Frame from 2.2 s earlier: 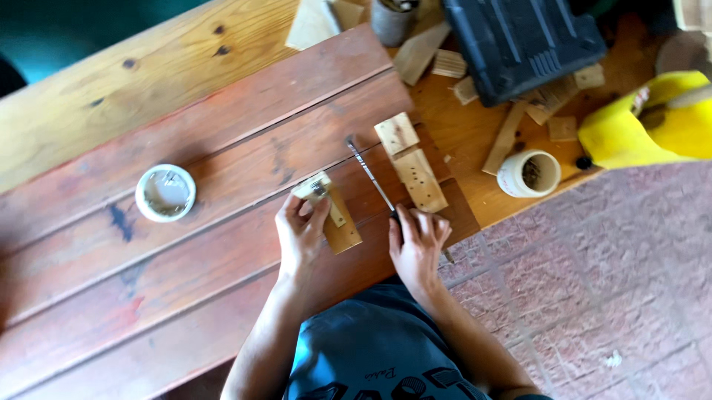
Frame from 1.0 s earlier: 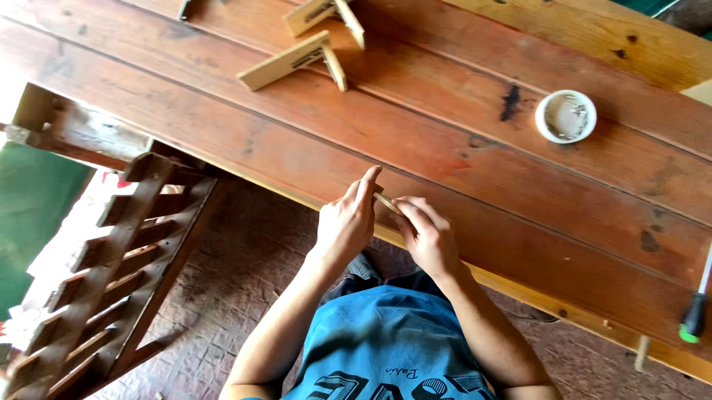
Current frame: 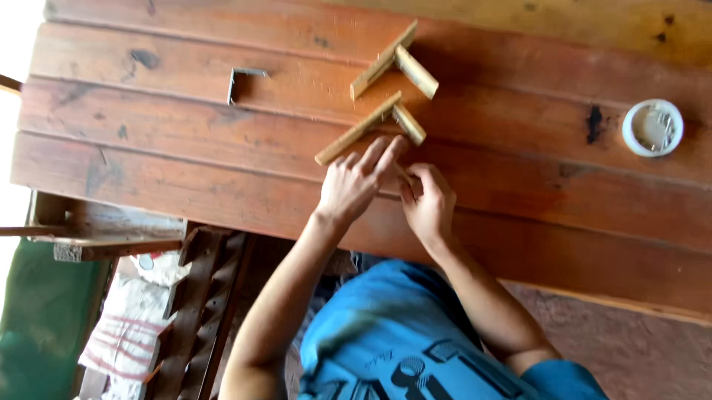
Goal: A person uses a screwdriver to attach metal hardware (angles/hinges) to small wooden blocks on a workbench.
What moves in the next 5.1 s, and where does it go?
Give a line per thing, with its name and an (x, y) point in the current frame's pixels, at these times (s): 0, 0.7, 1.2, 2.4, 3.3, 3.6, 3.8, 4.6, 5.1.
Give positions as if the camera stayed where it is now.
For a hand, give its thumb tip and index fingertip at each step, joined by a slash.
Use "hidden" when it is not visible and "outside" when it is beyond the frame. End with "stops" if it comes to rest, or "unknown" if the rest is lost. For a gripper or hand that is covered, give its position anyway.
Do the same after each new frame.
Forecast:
small wooden assembly with bracket: (398, 172) (390, 161) (394, 162) (391, 161) (382, 168) stops
left hand: (377, 164)/(400, 139) (367, 160)/(383, 139) (377, 158)/(386, 146) (376, 165)/(377, 145) (309, 185)/(305, 173) (268, 173)/(260, 160) (247, 170)/(239, 160) (206, 102)/(204, 94) (221, 96)/(221, 91)
right hand: (401, 177)/(408, 171) (402, 175)/(405, 164) (400, 180)/(407, 167) (402, 182)/(411, 165) (402, 183)/(418, 166) (364, 178)/(370, 164) (320, 171)/(320, 161) (235, 92)/(244, 74) (271, 88)/(272, 85)

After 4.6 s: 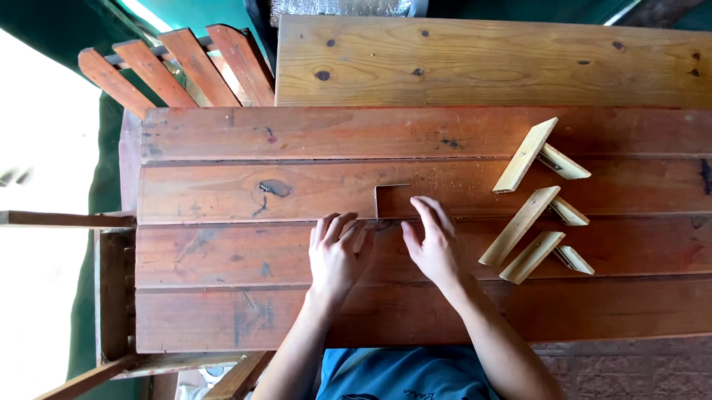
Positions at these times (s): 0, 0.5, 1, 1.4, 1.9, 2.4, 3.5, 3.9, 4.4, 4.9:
metal angle bracket: (382, 193) (384, 193) (435, 228) (511, 276) (662, 365) outside outside outside outside outside
left hand: (368, 231)/(366, 223) (375, 219)/(373, 213) (406, 243)/(411, 242) (480, 292)/(485, 291) (629, 385)/(645, 387) outside outside outside outside outside
right hand: (407, 219)/(411, 199) (410, 197)/(409, 193) (461, 255)/(458, 253) (538, 307)/(541, 300) outside/(705, 396) outside outside outside outside outside

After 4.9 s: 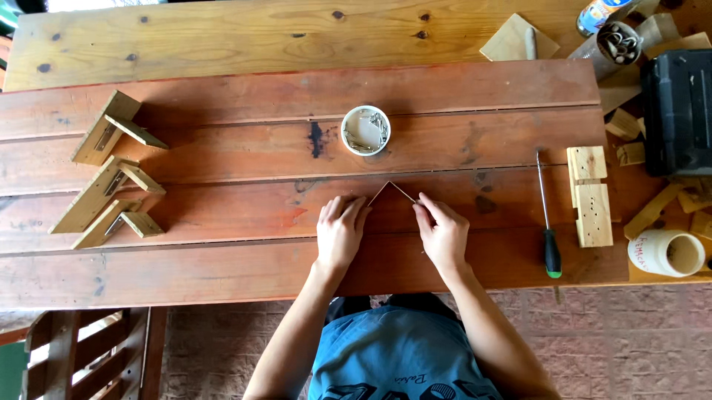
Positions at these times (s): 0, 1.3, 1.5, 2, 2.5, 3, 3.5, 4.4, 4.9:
wooden block with drilled holes: (594, 216) (594, 216) (594, 216) (594, 216) (594, 216) (595, 220) (579, 220) (391, 221) (394, 222)
left hand: (369, 205)/(363, 201) (389, 232)/(372, 245) (414, 244)/(413, 239) (491, 264)/(493, 248) (556, 252)/(557, 223) (558, 248)/(554, 222) (538, 241)/(538, 216) (370, 236)/(362, 218) (370, 232)/(364, 216)
right hand: (418, 204)/(417, 193) (411, 230)/(423, 243) (420, 236)/(430, 248) (499, 267)/(499, 274) (597, 276)/(606, 265) (590, 238)/(626, 223) (578, 241)/(610, 224) (405, 234)/(403, 218) (408, 234)/(408, 218)

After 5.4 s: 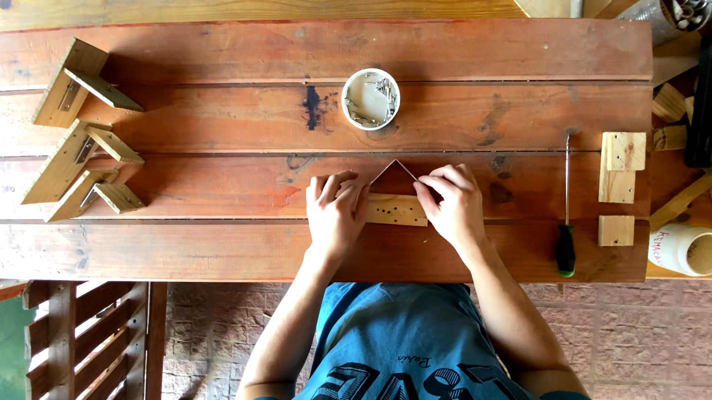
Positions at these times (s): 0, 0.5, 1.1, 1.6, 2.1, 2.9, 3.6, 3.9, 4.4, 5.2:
metal angle bracket: (395, 167) (387, 202) (384, 214) (379, 225) (383, 215) (383, 210) (385, 212) (385, 212) (388, 212) (386, 202)
left hand: (366, 187)/(362, 192) (380, 213)/(374, 190) (372, 220)/(375, 213) (368, 217)/(370, 215) (364, 210)/(367, 211) (374, 221)/(371, 203) (372, 217)/(374, 205) (372, 217)/(374, 206) (374, 215)/(375, 206) (374, 208)/(372, 197)
right hand: (418, 182)/(421, 183) (415, 203)/(414, 208) (406, 210)/(408, 209) (400, 229)/(403, 220) (386, 234)/(391, 221) (412, 215)/(401, 216) (410, 216)/(400, 216) (410, 216)/(401, 216) (408, 226)/(410, 205) (409, 215)/(403, 198)

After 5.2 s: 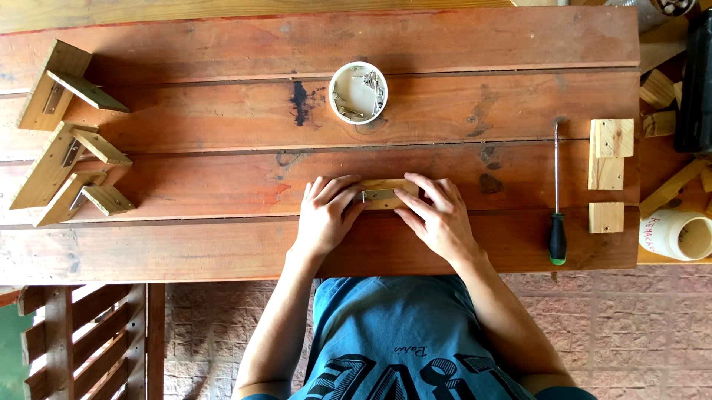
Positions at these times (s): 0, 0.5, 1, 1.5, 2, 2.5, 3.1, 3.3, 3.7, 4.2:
small metal screw: hidden hidden hidden hidden hidden hidden hidden hidden (370, 112) (371, 188)
left hand: (364, 202)/(361, 191) (362, 203)/(360, 194) (364, 199)/(358, 189) (363, 199)/(360, 187) (355, 202)/(351, 175) (335, 159)/(333, 149) (337, 159)/(335, 154) (339, 160)/(337, 155) (341, 162)/(338, 157) (347, 166)/(341, 162)
right hand: (399, 208)/(393, 191) (398, 210)/(391, 197) (397, 204)/(390, 192) (396, 204)/(392, 184) (394, 207)/(399, 182) (378, 146)/(374, 134) (355, 108)/(348, 112) (358, 108)/(349, 109) (370, 112)/(369, 116) (375, 185)/(371, 188)

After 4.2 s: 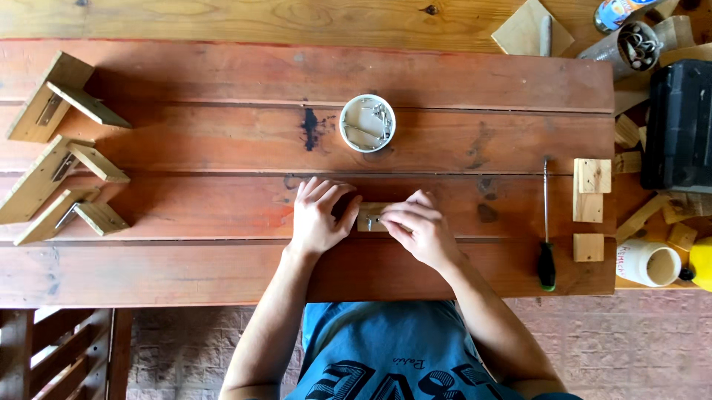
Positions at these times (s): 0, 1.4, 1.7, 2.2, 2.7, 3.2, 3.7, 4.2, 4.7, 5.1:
screwdriver with black and green handle: (546, 231) (546, 231) (546, 231) (546, 231) (544, 236) (534, 226) (469, 233) (432, 278) (438, 287) (439, 280)
left hand: (359, 197)/(353, 192) (351, 201)/(347, 200) (389, 248)/(384, 220) (512, 273)/(513, 256) (534, 257)/(540, 241) (521, 257)/(525, 246) (413, 278)/(410, 263) (365, 243)/(361, 219) (376, 237)/(380, 222) (376, 232)/(379, 221)
right hand: (386, 217)/(382, 219) (395, 231)/(392, 233) (434, 244)/(430, 243) (533, 260)/(530, 259) (544, 262)/(567, 250) (549, 249)/(558, 237) (491, 252)/(489, 245) (453, 302)/(445, 293) (461, 313)/(453, 303) (460, 306)/(455, 296)

